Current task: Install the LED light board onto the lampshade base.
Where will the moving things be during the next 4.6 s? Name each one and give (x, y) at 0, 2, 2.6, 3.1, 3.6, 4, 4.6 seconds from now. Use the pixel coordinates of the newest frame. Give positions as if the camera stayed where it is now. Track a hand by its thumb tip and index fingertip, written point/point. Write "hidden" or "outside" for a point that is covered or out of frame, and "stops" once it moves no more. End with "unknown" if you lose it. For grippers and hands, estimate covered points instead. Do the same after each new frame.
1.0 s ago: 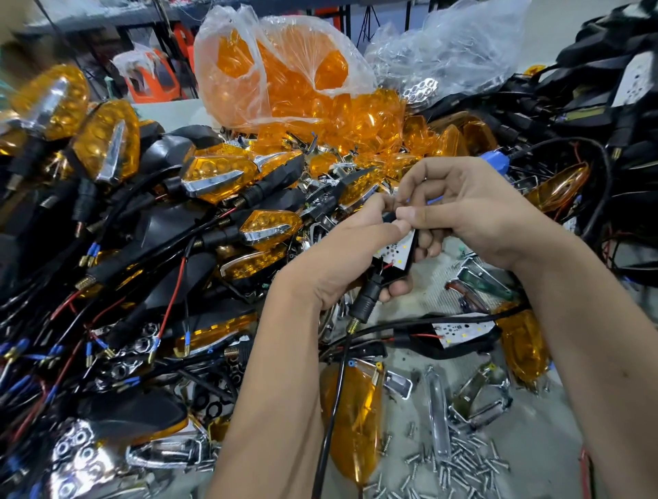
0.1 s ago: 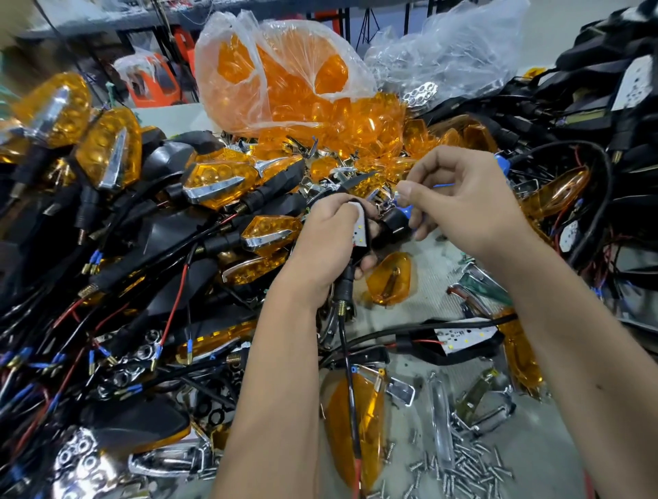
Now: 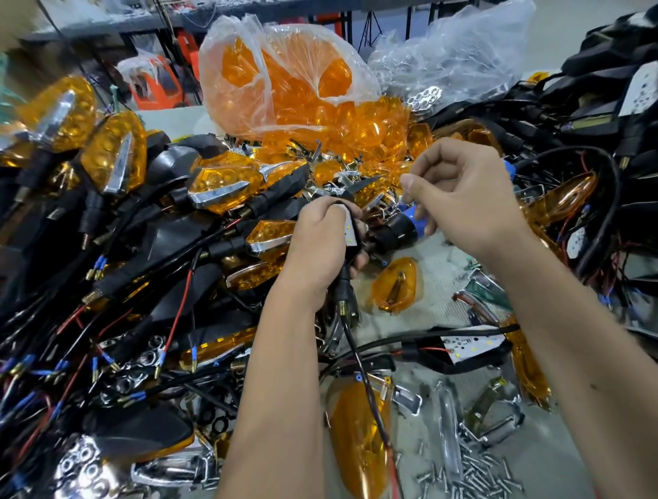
black lamp base with LED board and wires: (347, 235) (375, 235) (385, 237) (406, 238) (408, 238) (407, 231) (415, 248)
chrome reflector plate: hidden outside (430, 190) (476, 212) (467, 214) (463, 250) (424, 236)
left hand: (338, 219)/(359, 218) (375, 222)/(395, 222) (380, 216)/(400, 221) (402, 208)/(425, 222) (411, 205)/(430, 219) (400, 203)/(427, 213) (412, 204)/(438, 216)
right hand: (403, 179)/(412, 183) (418, 487)/(410, 463) (445, 206)/(431, 190) (494, 174)/(485, 207) (477, 195)/(463, 178) (466, 223)/(448, 212) (433, 205)/(444, 188)

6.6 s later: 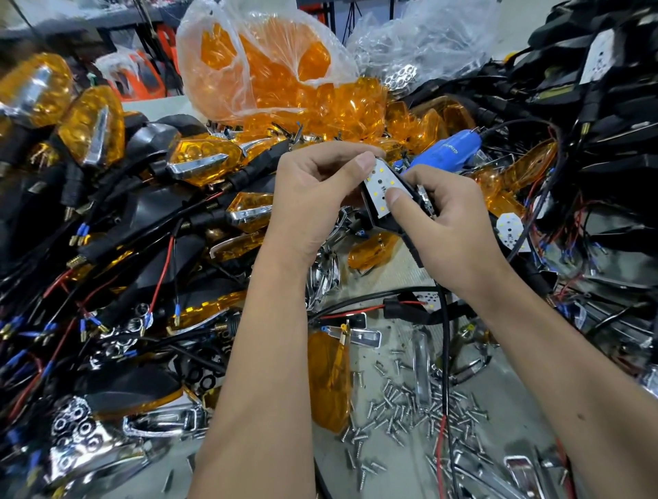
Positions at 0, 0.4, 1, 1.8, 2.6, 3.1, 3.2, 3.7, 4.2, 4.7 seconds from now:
black lamp base with LED board and wires: (386, 196) (394, 185) (394, 179) (395, 179) (390, 185) (390, 184) (391, 184) (361, 203) (367, 218) (361, 216)
chrome reflector plate: (425, 200) (432, 191) (433, 187) hidden hidden (426, 192) (428, 191) (436, 184) (363, 203) (357, 203)
left hand: (363, 161)/(376, 154) (380, 153)/(395, 162) (386, 166)/(414, 152) (394, 162)/(415, 158) (384, 163)/(413, 160) (381, 158)/(421, 154) (383, 158)/(419, 158) (352, 187)/(375, 185) (362, 190)/(377, 188) (353, 179)/(376, 181)
right hand: (390, 188)/(391, 208) (396, 178)/(410, 210) (398, 174)/(406, 201) (396, 178)/(383, 184) (393, 180)/(386, 187) (390, 181)/(383, 186) (392, 182)/(382, 185) (432, 171)/(409, 166) (359, 194)/(353, 168) (350, 205)/(361, 158)

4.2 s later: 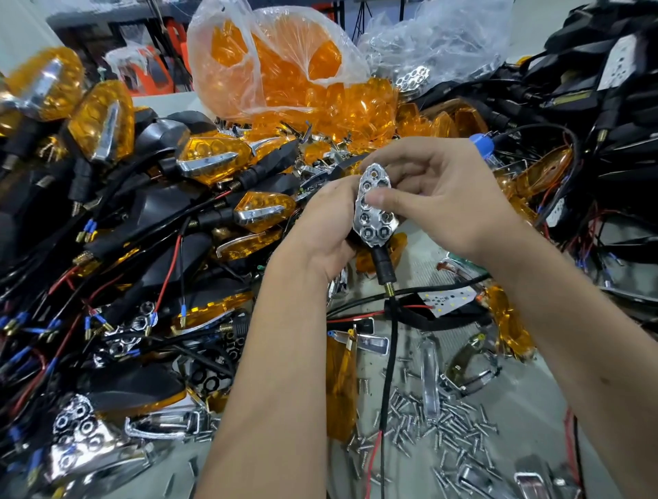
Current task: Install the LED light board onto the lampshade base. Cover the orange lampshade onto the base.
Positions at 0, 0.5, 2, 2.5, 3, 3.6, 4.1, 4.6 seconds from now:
black lamp base with LED board and wires: (376, 221) (371, 220) (377, 198) (378, 193) (377, 179) (358, 181) (338, 206) (350, 212)
chrome reflector plate: (374, 206) (367, 206) (373, 191) (374, 187) (373, 167) (348, 168) (334, 198) (343, 188)
orange lampshade with chrome strip: (380, 254) (380, 254) (380, 254) (380, 254) (380, 254) (380, 254) (384, 233) (395, 188)
left hand: (372, 192)/(387, 191) (364, 181)/(386, 184) (360, 178)/(366, 180) (366, 170)/(364, 180) (378, 141)/(391, 150) (342, 142)/(361, 150) (339, 178)/(347, 169) (349, 184)/(368, 181)
right hand: (370, 197)/(365, 170) (361, 208)/(373, 161) (375, 192)/(391, 195) (383, 188)/(390, 192) (382, 176)/(385, 180) (371, 178)/(380, 196) (396, 239)/(397, 237) (395, 184)/(393, 183)

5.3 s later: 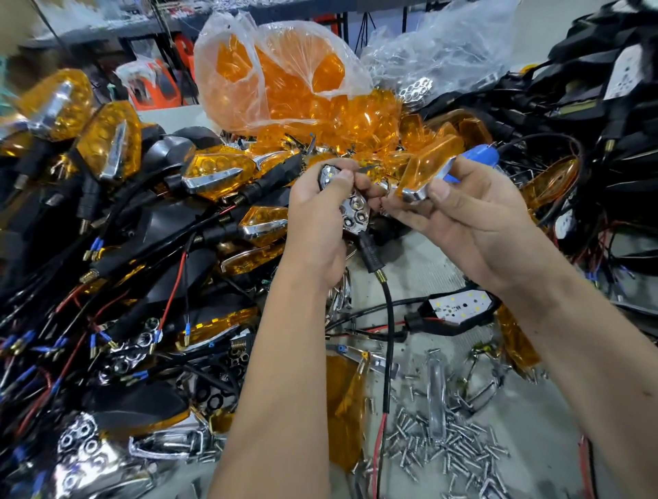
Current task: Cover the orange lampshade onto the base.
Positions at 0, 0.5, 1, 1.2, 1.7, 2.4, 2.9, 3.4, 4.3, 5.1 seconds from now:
black lamp base with LED board and wires: (350, 208) (361, 230) (362, 229) (363, 227) (363, 229) (366, 222) (369, 211) (376, 207) (393, 201) (342, 238)
chrome reflector plate: (347, 202) (356, 224) (353, 221) (350, 216) hidden hidden hidden hidden hidden hidden
orange lampshade with chrome strip: (429, 168) (382, 205) (374, 208) (370, 211) (364, 220) (357, 211) (363, 201) (370, 198) (385, 200) (344, 222)
left hand: (344, 179)/(356, 176) (364, 207)/(382, 198) (364, 208)/(380, 199) (359, 206)/(375, 200) (367, 202)/(395, 200) (346, 180)/(382, 185) (332, 153)/(382, 182) (357, 172)/(367, 174) (366, 174)/(371, 167) (269, 172)/(323, 209)
right hand: (424, 185)/(412, 174) (383, 203)/(379, 166) (386, 207)/(370, 180) (380, 207)/(365, 179) (369, 226)/(355, 185) (367, 220)/(367, 215) (373, 207)/(367, 198) (371, 213)/(370, 195) (397, 202)/(381, 183) (344, 270)/(340, 214)

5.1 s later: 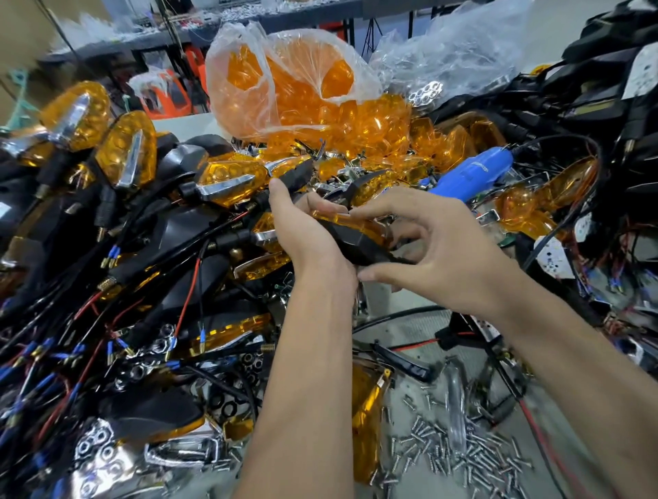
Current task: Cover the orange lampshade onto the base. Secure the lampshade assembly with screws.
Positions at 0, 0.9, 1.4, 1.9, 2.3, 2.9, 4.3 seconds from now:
black lamp base with LED board and wires: (355, 244) (348, 239) (349, 223) (361, 224) (364, 229) (353, 219) (362, 235)
orange lampshade with chrome strip: (357, 227) (343, 219) (345, 230) (349, 242) (358, 249) (349, 236) (354, 226)
left hand: (281, 178)/(335, 214) (270, 185)/(312, 209) (278, 160)/(341, 183) (277, 156)/(329, 202) (290, 145)/(328, 203) (284, 169)/(327, 205) (315, 154)/(349, 206)
right hand: (357, 276)/(353, 220) (377, 258)/(367, 206) (367, 239)/(351, 235) (384, 232)/(357, 241) (385, 234)/(363, 265) (356, 250)/(354, 200) (359, 214)/(351, 232)

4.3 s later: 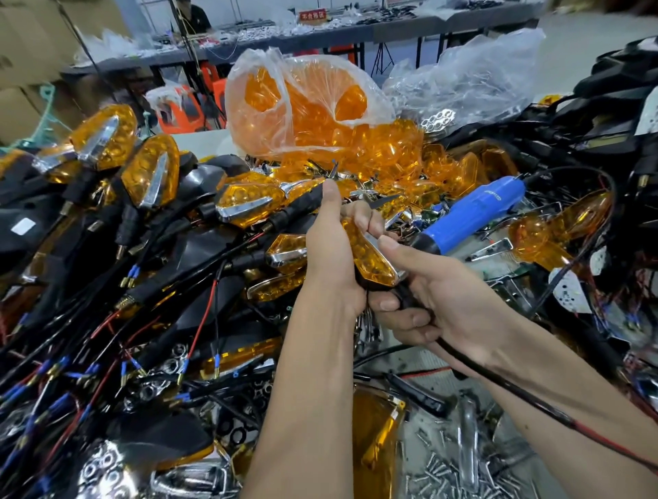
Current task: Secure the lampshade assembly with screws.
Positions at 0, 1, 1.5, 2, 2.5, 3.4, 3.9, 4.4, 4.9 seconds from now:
black lamp base with LED board and wires: (377, 262) (384, 248) (396, 229) (371, 236) (329, 238) (331, 236) (356, 249) (381, 255) (383, 257)
orange lampshade with chrome strip: (370, 253) (380, 268) (383, 241) hidden hidden hidden hidden hidden hidden
small silver screw: hidden hidden hidden hidden hidden hidden (432, 236) (396, 230) hidden
left hand: (333, 180)/(366, 233) (320, 178)/(351, 231) (338, 173)/(394, 212) (379, 210)/(375, 208) (265, 177)/(327, 207) (295, 178)/(329, 211) (360, 209)/(359, 219) (373, 172)/(420, 238) (377, 175)/(435, 242)
right hand: (376, 242)/(367, 259) (370, 284)/(398, 251) (380, 262)/(412, 235) (395, 264)/(400, 246) (417, 373)/(403, 373) (400, 396)/(393, 397) (437, 237)/(443, 241) (406, 232)/(403, 226) (395, 238)/(406, 237)

